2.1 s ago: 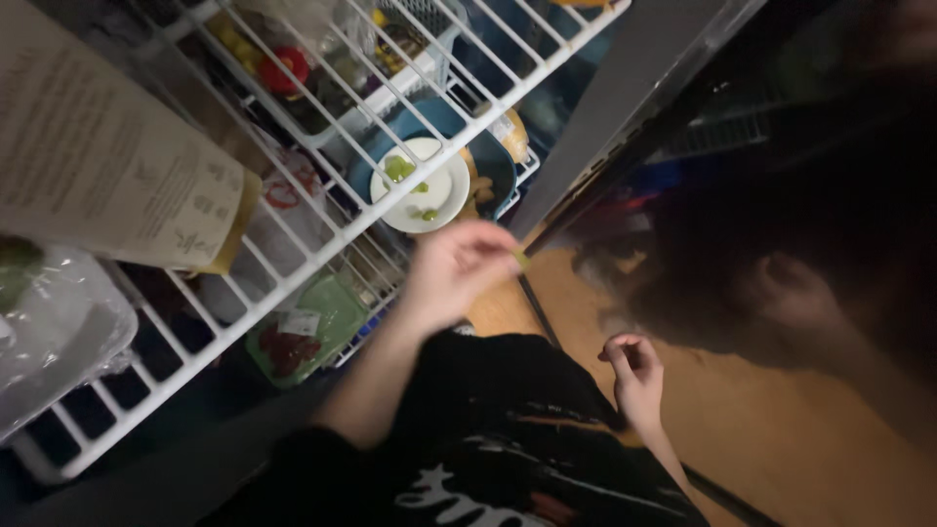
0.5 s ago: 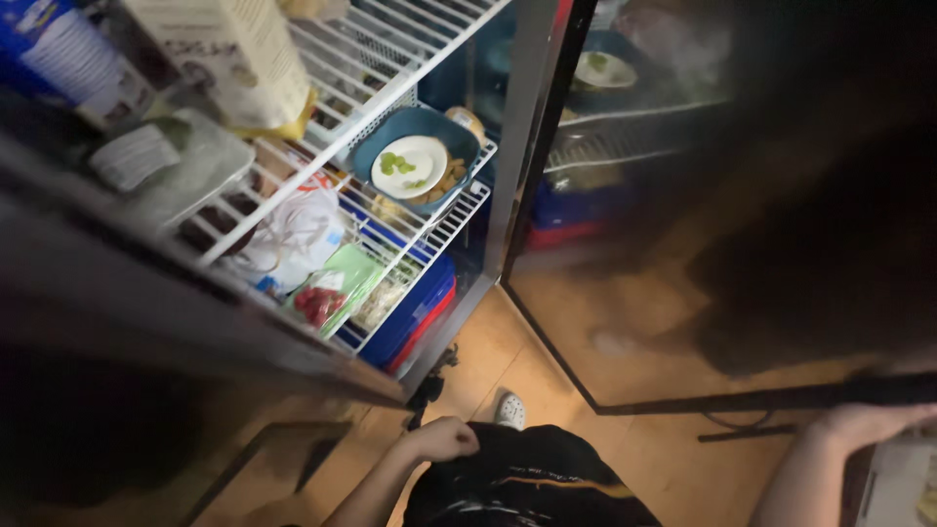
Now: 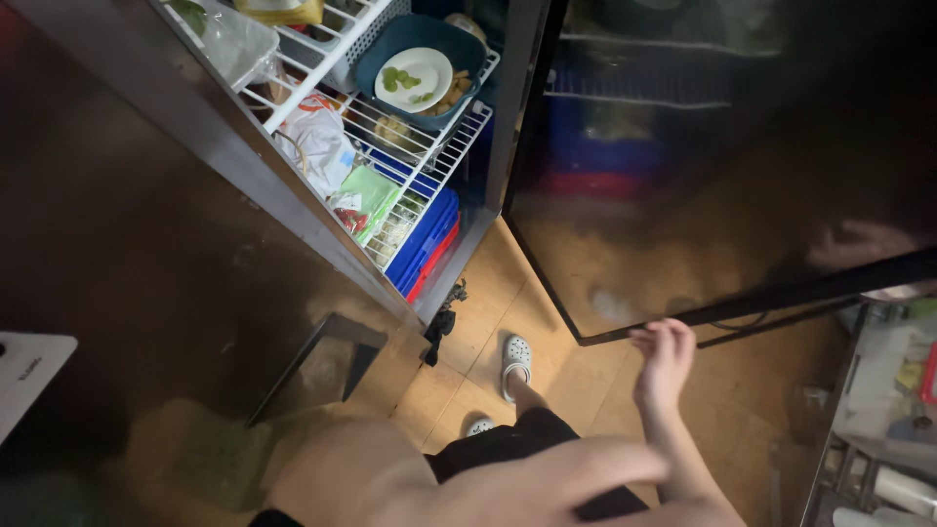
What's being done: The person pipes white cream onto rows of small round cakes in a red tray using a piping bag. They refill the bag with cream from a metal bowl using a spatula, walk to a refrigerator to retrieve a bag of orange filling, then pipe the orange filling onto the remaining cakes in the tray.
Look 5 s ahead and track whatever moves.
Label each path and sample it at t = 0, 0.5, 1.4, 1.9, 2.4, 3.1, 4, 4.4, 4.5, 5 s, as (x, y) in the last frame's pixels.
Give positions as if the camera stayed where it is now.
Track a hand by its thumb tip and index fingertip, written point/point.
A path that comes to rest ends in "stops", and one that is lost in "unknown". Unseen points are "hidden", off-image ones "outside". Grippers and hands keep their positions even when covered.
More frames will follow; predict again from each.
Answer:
piping bag of orange filling: hidden hidden outside (580, 227) (685, 466) outside outside outside outside outside
left hand: outside/(684, 515) (547, 244)/(547, 226) (474, 161)/(468, 144) (545, 244)/(563, 215) (651, 492)/(682, 441) (809, 474)/(845, 466) (716, 373)/(702, 356) outside outside outside
right hand: (663, 328)/(669, 323) (572, 121)/(579, 114) outside (609, 216)/(598, 193) (744, 469)/(696, 420) outside outside outside outside outside

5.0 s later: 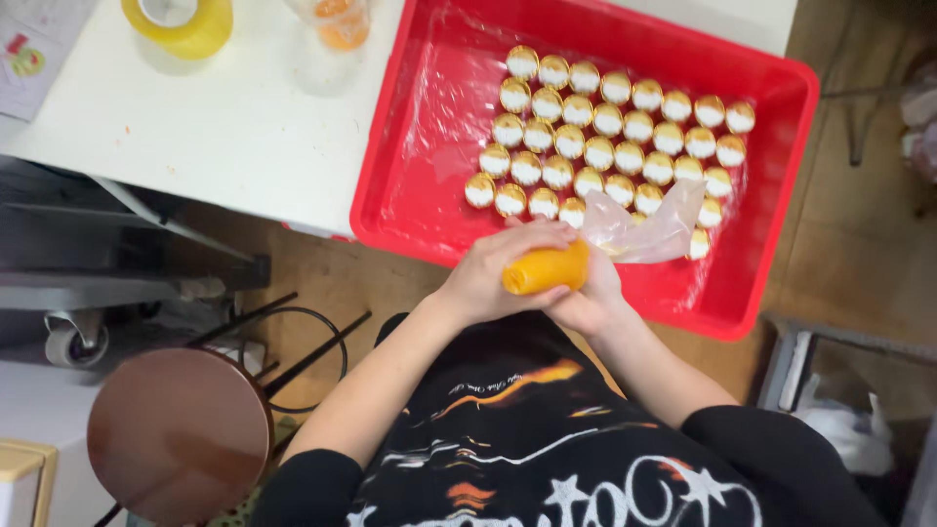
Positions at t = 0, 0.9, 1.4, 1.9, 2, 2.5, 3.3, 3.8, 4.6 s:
piping bag of orange filling: (556, 263) (548, 524) outside outside outside outside outside outside (684, 339)
left hand: (565, 292)/(563, 241) (515, 443)/(542, 447) outside outside outside outside outside outside/(515, 517) (536, 392)/(537, 373)
right hand: (570, 224)/(542, 219) outside outside outside outside outside outside outside (739, 320)/(710, 330)

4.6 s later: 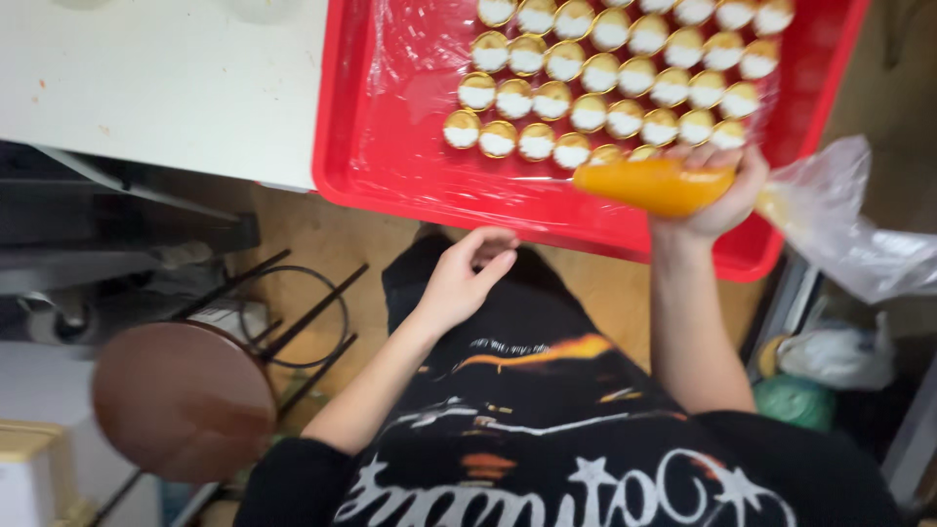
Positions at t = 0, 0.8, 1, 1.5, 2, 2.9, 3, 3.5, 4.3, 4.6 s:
piping bag of orange filling: (685, 187) (585, 174) (575, 173) (568, 169) (566, 168) (569, 168) (570, 169) (572, 166) stops
left hand: (509, 259)/(512, 240) (409, 166)/(413, 157) (405, 160)/(411, 151) stops
right hand: (753, 153)/(717, 168) (649, 139)/(613, 155) (641, 137)/(604, 156) (629, 131)/(589, 156) (622, 124)/(586, 151) (625, 122)/(589, 150) (625, 121)/(589, 149) (629, 117)/(591, 148) (634, 123)/(596, 152) (641, 121)/(602, 148)

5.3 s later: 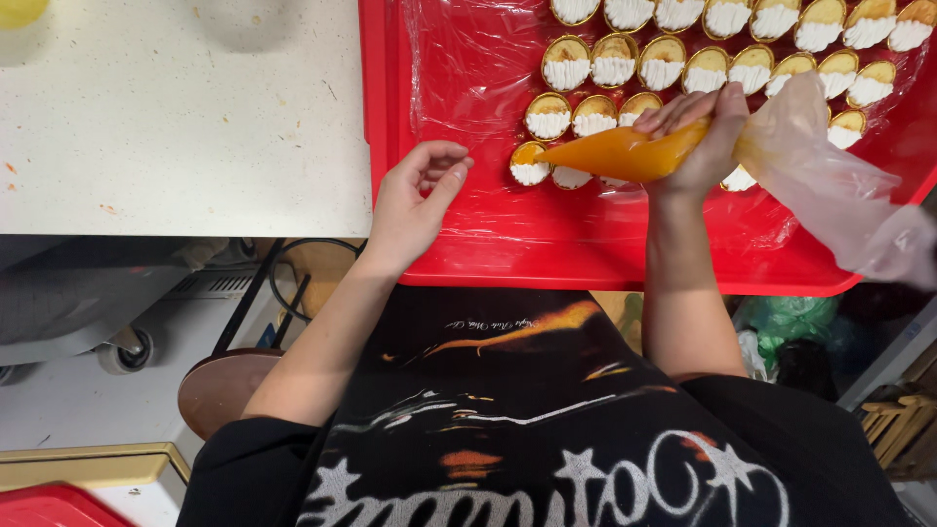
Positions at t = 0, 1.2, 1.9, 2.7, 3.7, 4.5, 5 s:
piping bag of orange filling: (656, 152) (665, 154) (668, 152) (732, 171) (887, 225) (919, 181) (772, 204)
left hand: (461, 170)/(465, 153) (463, 168)/(467, 151) (465, 167)/(467, 149) (517, 201)/(527, 193) (925, 311)/outside (907, 224)/(901, 155) (676, 181)/(703, 181)
right hand: (745, 91)/(690, 129) (751, 93)/(700, 127) (757, 94)/(707, 126) (845, 140)/(771, 156) (927, 178)/(898, 152) outside (914, 196)/(809, 202)

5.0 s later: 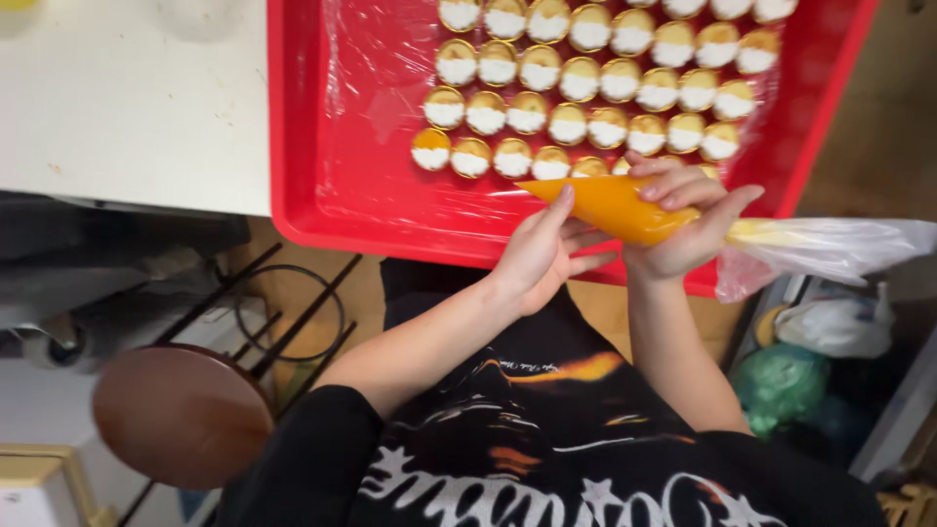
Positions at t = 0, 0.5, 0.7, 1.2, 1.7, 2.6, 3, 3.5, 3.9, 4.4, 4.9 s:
piping bag of orange filling: (647, 211) (573, 226) (564, 224) (563, 223) (564, 223) (571, 220) (575, 220) (580, 224) (584, 221) (589, 220) (593, 221)
left hand: (563, 190)/(596, 197) (517, 205)/(550, 222) (507, 201)/(545, 221) (506, 201)/(546, 220) (506, 200)/(547, 218) (513, 199)/(551, 215) (515, 198)/(555, 217) (519, 201)/(557, 218) (520, 197)/(559, 215) (526, 196)/(564, 215) (528, 197)/(568, 218)
right hand: (756, 197)/(675, 207) (635, 209)/(578, 235) (619, 203)/(566, 230) (619, 195)/(568, 226) (620, 190)/(573, 224) (635, 187)/(587, 221) (641, 184)/(593, 219) (646, 189)/(598, 222) (653, 188)/(600, 223) (659, 185)/(608, 220) (667, 187)/(612, 222)

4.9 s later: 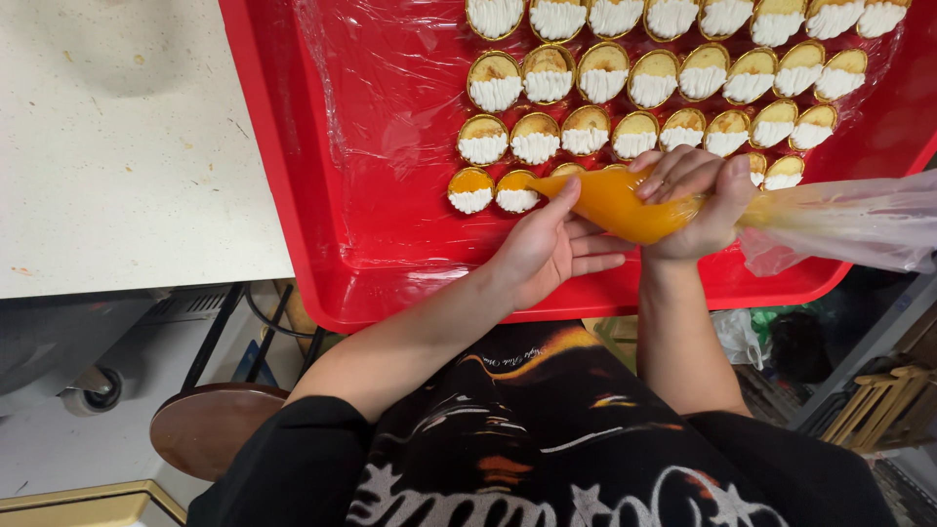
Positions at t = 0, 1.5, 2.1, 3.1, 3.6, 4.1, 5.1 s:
piping bag of orange filling: (650, 205) (662, 212) (703, 229) (695, 205) (692, 195) (694, 194) (699, 191)
left hand: (567, 180)/(612, 192) (582, 185)/(622, 204) (619, 199)/(648, 207) (604, 177)/(653, 184) (602, 171)/(650, 176) (608, 169)/(650, 173) (613, 166)/(651, 174)
right hand: (752, 164)/(677, 208) (761, 173)/(693, 209) (815, 225)/(729, 212) (808, 156)/(730, 232) (797, 136)/(731, 217) (803, 140)/(736, 212) (811, 137)/(743, 213)

